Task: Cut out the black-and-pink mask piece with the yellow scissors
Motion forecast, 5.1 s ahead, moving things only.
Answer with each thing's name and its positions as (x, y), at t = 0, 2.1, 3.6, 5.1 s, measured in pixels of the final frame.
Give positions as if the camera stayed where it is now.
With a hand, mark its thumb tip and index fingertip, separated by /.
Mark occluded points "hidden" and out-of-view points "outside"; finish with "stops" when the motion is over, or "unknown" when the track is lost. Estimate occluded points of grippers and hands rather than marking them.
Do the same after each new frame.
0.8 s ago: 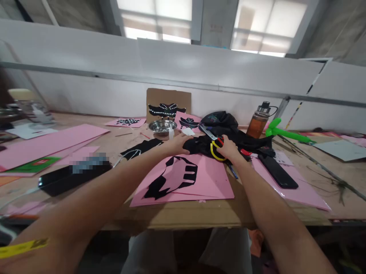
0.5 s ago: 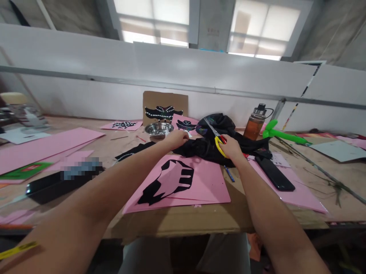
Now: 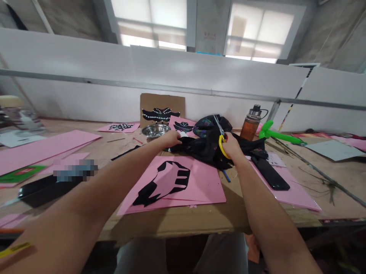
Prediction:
yellow and red scissors: (222, 138) (215, 140) (240, 106) (213, 141)
large black cloth: (214, 149) (203, 143) (209, 128) (206, 143)
left hand: (184, 141)/(183, 138) (183, 116)/(184, 118) unknown
right hand: (224, 145)/(222, 136) (213, 146)/(213, 137) (240, 112)/(240, 104) (209, 146)/(212, 140)

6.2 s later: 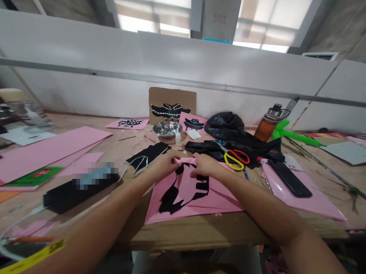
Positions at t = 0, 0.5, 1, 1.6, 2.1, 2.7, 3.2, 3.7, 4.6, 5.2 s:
black-and-pink mask piece: (185, 186) (184, 186) (185, 187) (186, 184) (191, 167) (195, 165) (197, 161) (198, 163) (195, 162) (192, 163)
left hand: (180, 164)/(184, 160) (183, 165)/(189, 162) (183, 166)/(186, 166) (187, 160)/(187, 161) unknown
right hand: (191, 178)/(193, 161) (192, 179)/(192, 161) (192, 178)/(192, 164) (193, 168)/(191, 166) (197, 157)/(204, 158) (201, 160)/(201, 157) (203, 156)/(202, 153) (204, 148)/(205, 152) (202, 153)/(203, 150) (218, 139)/(213, 143)

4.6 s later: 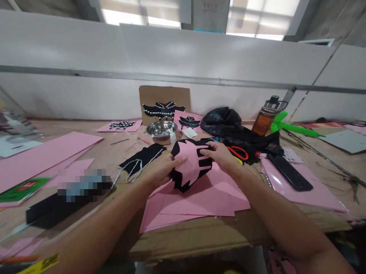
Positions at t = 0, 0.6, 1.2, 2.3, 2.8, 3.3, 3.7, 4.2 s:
yellow and red scissors: (235, 152) (235, 152) (227, 152) (241, 137) (228, 148) (234, 144) (243, 148) hidden
black-and-pink mask piece: (190, 163) (187, 164) (185, 166) (189, 159) (200, 172) (208, 162) (209, 152) (207, 152)
left hand: (188, 160)/(189, 155) (185, 156)/(186, 152) (184, 157)/(181, 156) (191, 149)/(192, 147) (207, 164)/(194, 166) (194, 159)/(197, 156) (194, 147)/(205, 143) (204, 152)/(212, 147)
right hand: (198, 153)/(198, 149) (214, 137)/(209, 141) (231, 159)/(229, 149) (236, 135)/(234, 130) (213, 158)/(217, 144) (221, 150)/(224, 139) (225, 143)/(227, 140) unknown

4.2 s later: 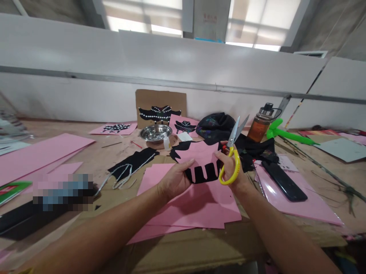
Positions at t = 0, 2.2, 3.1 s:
black-and-pink mask piece: (198, 158) (167, 132) (166, 132)
left hand: (195, 158)/(203, 154) (163, 133)/(166, 125) (162, 135)/(167, 126)

